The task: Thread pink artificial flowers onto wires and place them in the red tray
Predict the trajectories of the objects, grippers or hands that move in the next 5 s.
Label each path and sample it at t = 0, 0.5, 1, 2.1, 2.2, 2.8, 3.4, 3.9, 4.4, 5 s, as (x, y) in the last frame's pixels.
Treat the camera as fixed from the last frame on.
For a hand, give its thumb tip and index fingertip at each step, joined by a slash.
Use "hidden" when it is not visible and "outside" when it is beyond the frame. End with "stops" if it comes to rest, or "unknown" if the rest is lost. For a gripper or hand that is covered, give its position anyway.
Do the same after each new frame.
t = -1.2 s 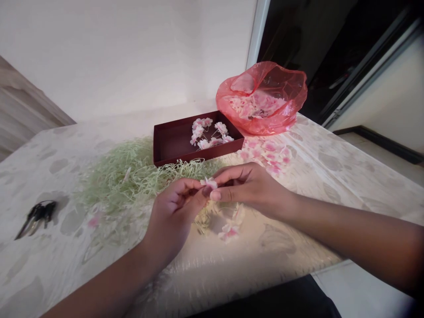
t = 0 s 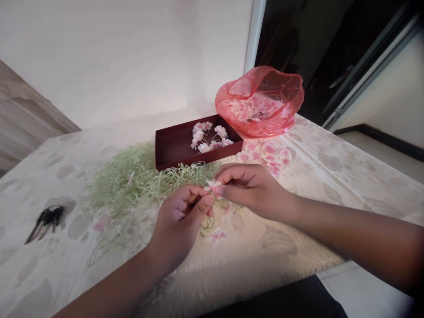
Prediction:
pink artificial flower: (215, 186) (216, 187) (213, 190) (215, 185) (214, 185) (213, 188) (215, 187) (228, 146) (221, 135) (216, 135)
wire sprig with pink blossoms: (219, 221) (219, 221) (218, 221) (219, 212) (219, 212) (223, 213) (226, 213) (214, 155) (229, 135) (226, 138)
left hand: (212, 194)/(210, 201) (211, 195)/(209, 202) (209, 196)/(208, 203) (207, 193)/(209, 198) (207, 193)/(208, 199) (209, 194)/(210, 203) (210, 194)/(213, 200) (182, 182)/(186, 183) (195, 191)/(199, 195) (202, 197)/(206, 203)
right hand: (214, 194)/(221, 195) (214, 192)/(222, 195) (211, 195)/(215, 200) (210, 189)/(216, 194) (210, 189)/(217, 194) (210, 193)/(215, 195) (211, 193)/(215, 197) (230, 145)/(232, 150) (240, 132)/(238, 124) (245, 152)/(250, 154)

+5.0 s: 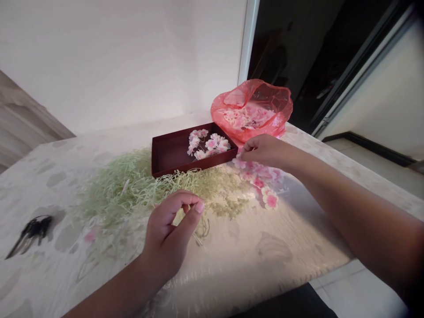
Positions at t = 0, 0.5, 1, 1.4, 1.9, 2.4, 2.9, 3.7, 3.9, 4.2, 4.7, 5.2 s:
pink artificial flower: hidden hidden (247, 166) (240, 166) (215, 208) (215, 204) (205, 202) (200, 196) (200, 195) (198, 194) stops
left hand: (198, 204)/(202, 210) (203, 207)/(206, 212) (204, 209)/(209, 214) (206, 210)/(209, 205) (207, 204)/(207, 209) (206, 203)/(205, 211) (208, 205)/(207, 207) (199, 195)/(201, 204) stops

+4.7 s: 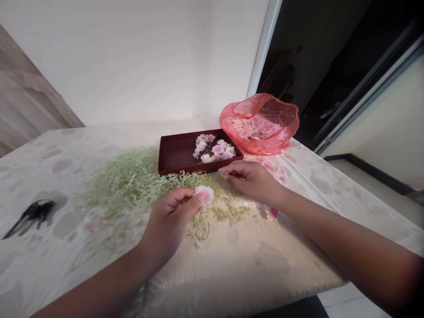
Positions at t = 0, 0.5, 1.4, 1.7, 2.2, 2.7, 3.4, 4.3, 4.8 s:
pink artificial flower: (204, 194) (204, 193) (211, 196) (212, 196) (216, 196) (214, 201) (211, 199) (216, 205) (218, 208)
left hand: (204, 193)/(203, 206) (205, 193)/(203, 204) (211, 201)/(209, 204) (210, 203)/(210, 207) (206, 201)/(210, 200) (210, 203)/(211, 206) (205, 200)/(208, 206) (206, 206)/(211, 208) (208, 210)/(213, 213)
right hand: (228, 178)/(219, 174) (223, 184)/(224, 186) (214, 204)/(220, 200) (214, 207)/(219, 201) (213, 200)/(218, 198) (212, 204)/(215, 205) (211, 200)/(217, 203) (211, 204)/(208, 194) (209, 217)/(214, 213)

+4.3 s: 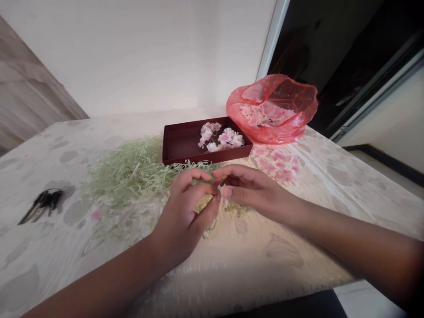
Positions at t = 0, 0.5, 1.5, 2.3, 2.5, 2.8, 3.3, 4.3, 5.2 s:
pink artificial flower: (223, 195) (225, 198) (225, 190) (232, 175) (232, 174) (233, 174) (226, 190) (229, 187) (229, 190)
thin green wire stem: hidden hidden hidden hidden (200, 183) (197, 176) (215, 182) (218, 188) (219, 193)
left hand: (213, 197)/(218, 198) (215, 201)/(220, 203) (207, 192)/(211, 195) (198, 187)/(198, 180) (198, 186)/(198, 185) (195, 181)/(198, 182) (205, 188)/(211, 187) (214, 191)/(220, 190) (218, 196)/(221, 196)
right hand: (219, 194)/(214, 184) (216, 207)/(221, 203) (219, 192)/(225, 195) (228, 175)/(235, 180) (227, 175)/(235, 180) (228, 174)/(235, 180) (225, 191)/(228, 194) (225, 190)/(231, 193) (222, 193)/(229, 196)

